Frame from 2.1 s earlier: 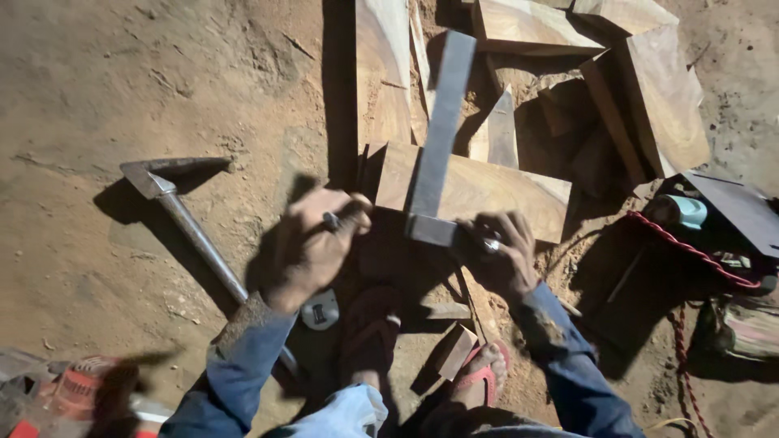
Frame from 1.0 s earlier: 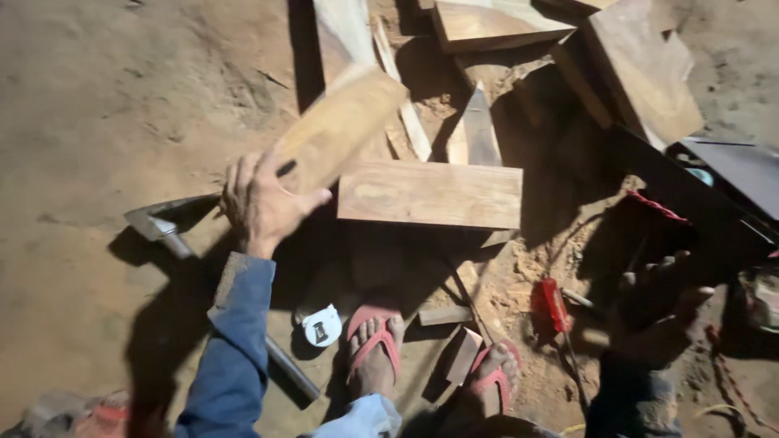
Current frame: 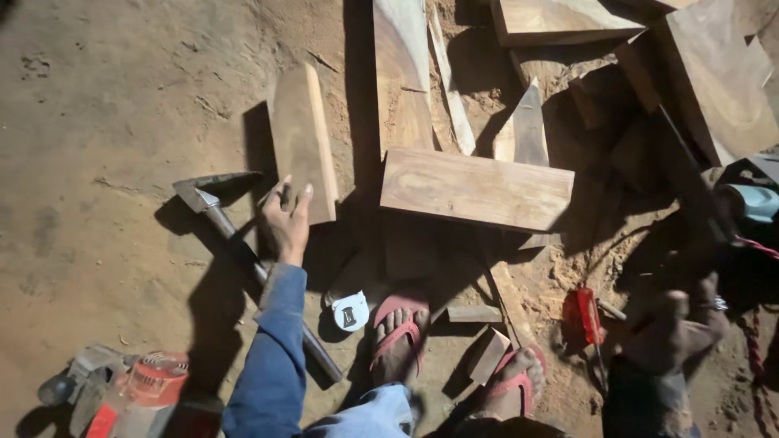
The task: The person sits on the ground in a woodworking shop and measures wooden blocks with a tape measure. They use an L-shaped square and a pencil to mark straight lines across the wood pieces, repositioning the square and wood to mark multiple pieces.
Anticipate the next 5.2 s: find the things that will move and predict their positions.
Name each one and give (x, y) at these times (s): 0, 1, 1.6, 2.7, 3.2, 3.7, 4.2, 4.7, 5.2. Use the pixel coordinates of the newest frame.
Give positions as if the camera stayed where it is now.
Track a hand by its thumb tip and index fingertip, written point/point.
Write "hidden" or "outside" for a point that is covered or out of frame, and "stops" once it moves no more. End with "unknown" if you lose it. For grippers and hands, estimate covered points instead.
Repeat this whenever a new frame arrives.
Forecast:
metal L-shaped try square: (700, 195) (455, 157) (455, 156) (451, 155) (448, 156) (529, 184) (545, 247) (512, 239) (534, 190)
blue marking pen: (285, 195) (395, 175) (398, 175) (400, 161) (398, 255) (477, 283) (499, 347) (538, 289) (588, 249)
pinkish-brown wooden block: (477, 190) (493, 194) stops
left hand: (309, 180)/(288, 168) (419, 181)/(403, 174) (422, 184)/(407, 171) (435, 134)/(428, 133) (431, 239)/(411, 243) (485, 297)/(502, 269) (501, 304)/(508, 305) (485, 347)/(485, 296) (469, 261)/(499, 227)
right hand: (684, 293)/(695, 273) (476, 240)/(471, 226) (474, 236)/(477, 219) (468, 246)/(473, 223) (466, 246)/(467, 218) (527, 283)/(526, 255) (538, 288)/(504, 277) (534, 285)/(533, 274) (563, 256)/(554, 248)

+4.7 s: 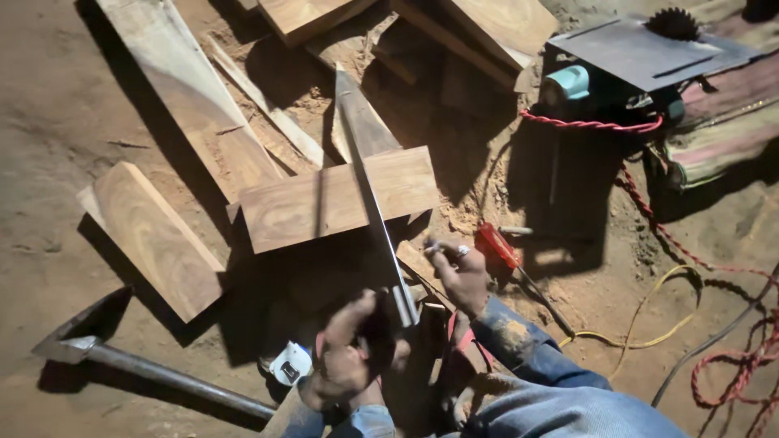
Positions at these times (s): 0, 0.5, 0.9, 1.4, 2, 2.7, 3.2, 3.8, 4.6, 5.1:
metal L-shaped try square: (379, 231) (381, 173) (384, 166) (385, 163) (387, 162) (385, 162) (388, 162) (252, 190) (120, 230) (341, 165)
blue marking pen: (441, 252) (467, 191) (460, 190) (457, 193) (504, 190) (446, 172) (457, 232) (379, 183) (413, 138) (437, 158)
pinkish-brown wooden block: (338, 200) (338, 200) (338, 200) (338, 200) (338, 200) (338, 200) (338, 200) (342, 197) (316, 182) (338, 192)
left hand: (400, 343)/(380, 295) (361, 266)/(366, 223) (367, 261)/(371, 220) (368, 256)/(373, 217) (369, 256)/(374, 218) (369, 255)/(375, 218) (371, 253)/(377, 216) (303, 265)/(264, 241) (216, 292)/(178, 282) (337, 264)/(338, 223)
right hand: (435, 250)/(430, 241) (450, 209)/(441, 205) (441, 208)/(434, 203) (440, 209)/(435, 203) (483, 186)/(479, 181) (427, 163)/(422, 150) (434, 238)/(425, 228) (392, 209)/(378, 170) (405, 221)/(411, 103) (435, 201)/(435, 149)

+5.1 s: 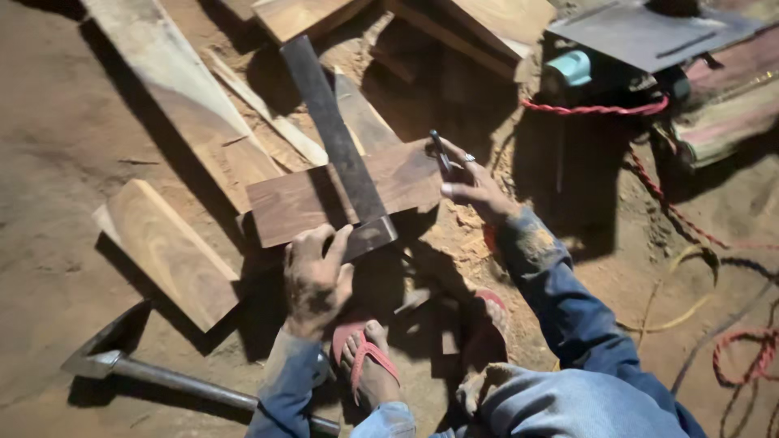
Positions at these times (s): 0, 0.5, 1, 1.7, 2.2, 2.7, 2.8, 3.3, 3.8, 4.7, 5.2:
metal L-shaped try square: (347, 168) (390, 155) (391, 154) (392, 153) (391, 151) (390, 152) (389, 153) (393, 155) (357, 203) (412, 165) (322, 169)
blue marking pen: (441, 155) (444, 167) (443, 170) (472, 154) (514, 144) (448, 153) (440, 158) (467, 232) (388, 232) (244, 231) (277, 245)
pinkish-brown wooden block: (346, 195) (342, 195) (343, 193) (345, 193) (345, 193) (345, 193) (345, 193) (345, 193) (345, 193) (355, 189) (364, 186)
left hand: (349, 266)/(348, 226) (373, 250)/(380, 214) (374, 248)/(381, 211) (374, 247)/(382, 209) (374, 248)/(381, 209) (375, 246)/(382, 209) (375, 247)/(383, 210) (377, 246)/(384, 210) (414, 297)/(379, 253) (262, 227)/(271, 228) (291, 237)/(282, 242)
right hand: (442, 197)/(439, 145) (439, 196)/(434, 171) (438, 198)/(433, 175) (463, 172)/(450, 163) (489, 153)/(471, 156) (431, 150)/(431, 138) (421, 154)/(421, 141) (456, 251)/(453, 243) (395, 315)/(380, 264) (412, 280)/(426, 240) (381, 233)/(367, 214)

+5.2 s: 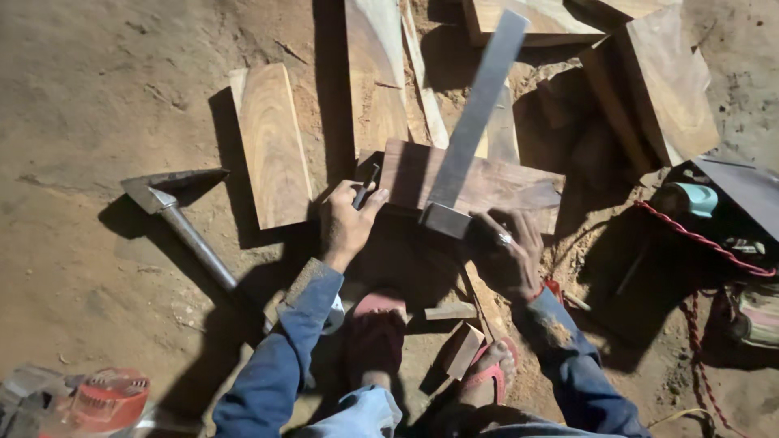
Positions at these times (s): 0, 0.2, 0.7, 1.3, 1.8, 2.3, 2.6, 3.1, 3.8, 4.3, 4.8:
metal L-shaped try square: (460, 152) (434, 150) (432, 152) (428, 152) (427, 154) (426, 152) (429, 150) (428, 150) (444, 158) (589, 175) (521, 168)
blue marking pen: (364, 192) (366, 189) (369, 189) (369, 189) (368, 187) (368, 188) (349, 164) (394, 168) (374, 166) (414, 191) (314, 197)
pinkish-brown wooden block: (471, 189) (473, 187) (473, 185) (473, 185) (471, 185) (471, 185) (472, 186) (472, 186) (464, 188) (448, 175) (251, 144)
left hand: (382, 193)/(368, 192) (386, 191)/(371, 189) (389, 195)/(373, 188) (390, 194)/(375, 188) (389, 196)/(374, 190) (390, 194)/(375, 187) (370, 160)/(363, 180) (424, 153)/(411, 140) (380, 172)/(395, 146) (421, 207)/(419, 158) (333, 187)/(310, 165)
right hand: (471, 236)/(476, 212) (454, 233)/(452, 217) (457, 227)/(461, 219) (455, 231)/(452, 209) (449, 236)/(449, 210) (452, 232)/(448, 214) (453, 238)/(448, 209) (455, 236)/(446, 211) (463, 230)/(461, 219) (563, 261)/(583, 235) (506, 247)/(527, 222)

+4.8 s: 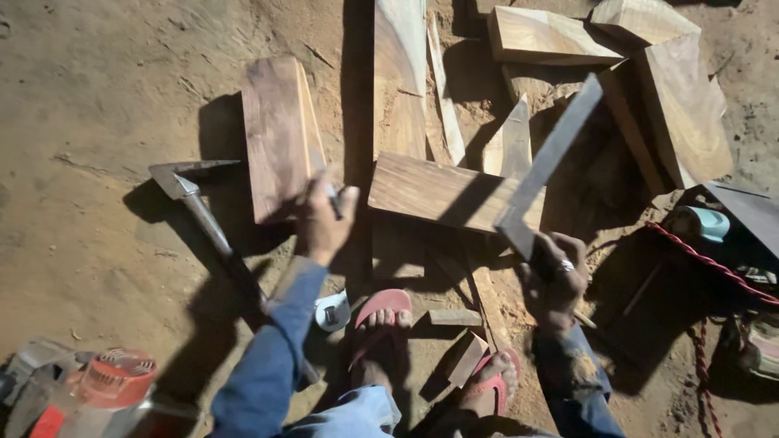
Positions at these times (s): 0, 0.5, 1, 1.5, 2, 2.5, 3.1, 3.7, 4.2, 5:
metal L-shaped try square: (536, 180) (483, 163) (460, 169) (456, 171) (457, 171) (458, 169) (490, 213) (485, 232) (468, 219) (504, 191)
blue marking pen: (331, 195) (370, 185) (397, 185) (396, 185) (395, 180) (425, 212) (462, 291) (481, 276) (495, 265) (568, 228)
brown striped-grain wooden block: (453, 197) (462, 197) (484, 204) stops
left hand: (350, 187)/(330, 164) (388, 190)/(382, 170) (417, 191)/(410, 172) (417, 193)/(412, 170) (421, 179)/(416, 164) (448, 182)/(445, 180) (475, 323)/(486, 305) (476, 325)/(492, 295) (480, 300)/(504, 272) (443, 261)/(468, 231)
right hand: (515, 256)/(538, 233) (482, 248)/(486, 226) (474, 240)/(469, 228) (467, 244)/(469, 226) (471, 249)/(475, 233) (463, 248)/(470, 233) (487, 291)/(488, 267) (491, 303)/(479, 279) (530, 272)/(531, 259) (546, 241)/(545, 227)

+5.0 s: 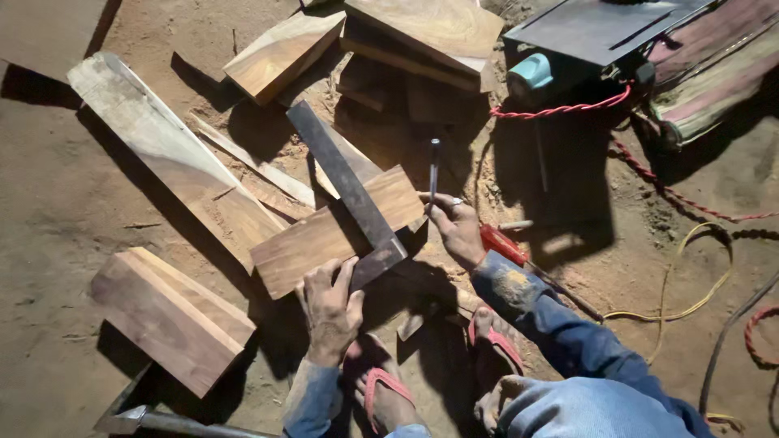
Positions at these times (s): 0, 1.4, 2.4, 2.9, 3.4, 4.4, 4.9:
metal L-shaped try square: (355, 201) (353, 194) (351, 193) (356, 193) (238, 246) (205, 280) (359, 200)
blue marking pen: (433, 176) (460, 183) (399, 197) (449, 258) (343, 224) (431, 180) (442, 183)
brown striped-grain wooden block: (338, 231) (338, 231) (338, 231) (338, 231) (320, 236) (342, 223) (343, 230)
left hand: (361, 294)/(354, 258) (357, 287)/(352, 251) (359, 287)/(353, 250) (359, 285)/(352, 248) (295, 319)/(265, 302) (257, 344)/(240, 334) (369, 290)/(362, 254)
right hand: (427, 202)/(418, 191) (440, 212)/(436, 206) (373, 194)/(370, 183) (424, 261)/(419, 257) (359, 226)/(340, 193) (416, 187)/(407, 144) (423, 213)/(415, 192)

